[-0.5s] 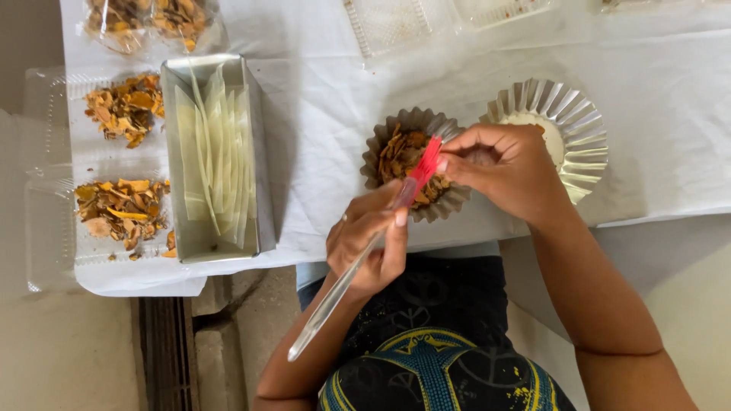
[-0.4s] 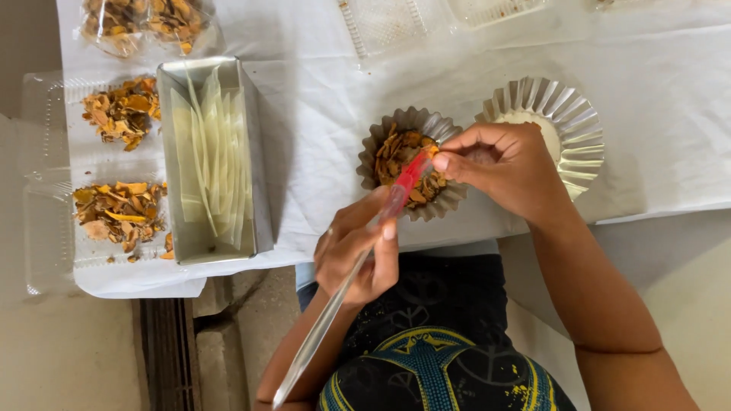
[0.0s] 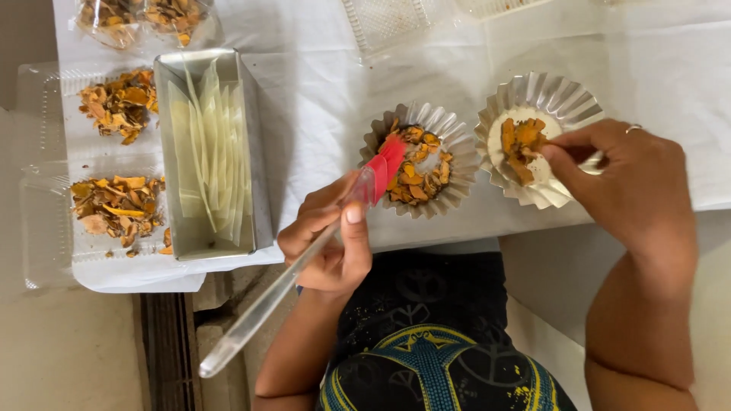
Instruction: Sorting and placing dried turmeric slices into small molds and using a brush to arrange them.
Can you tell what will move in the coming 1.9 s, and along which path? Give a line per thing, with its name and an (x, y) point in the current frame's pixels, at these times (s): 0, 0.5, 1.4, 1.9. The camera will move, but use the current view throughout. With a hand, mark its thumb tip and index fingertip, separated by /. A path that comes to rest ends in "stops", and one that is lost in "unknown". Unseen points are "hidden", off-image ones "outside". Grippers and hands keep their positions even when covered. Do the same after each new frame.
red silicone brush with clear handle: (306, 256) (275, 273) (333, 259) (289, 262)
dried turmeric slice: hidden hidden (500, 133) (563, 146)
left hand: (357, 208)/(338, 207) (330, 227)/(300, 224) (393, 198)/(385, 201) (341, 214)/(314, 213)
right hand: (548, 152)/(554, 152) (409, 180)/(398, 186) (504, 143)/(515, 125) (425, 164)/(411, 149)

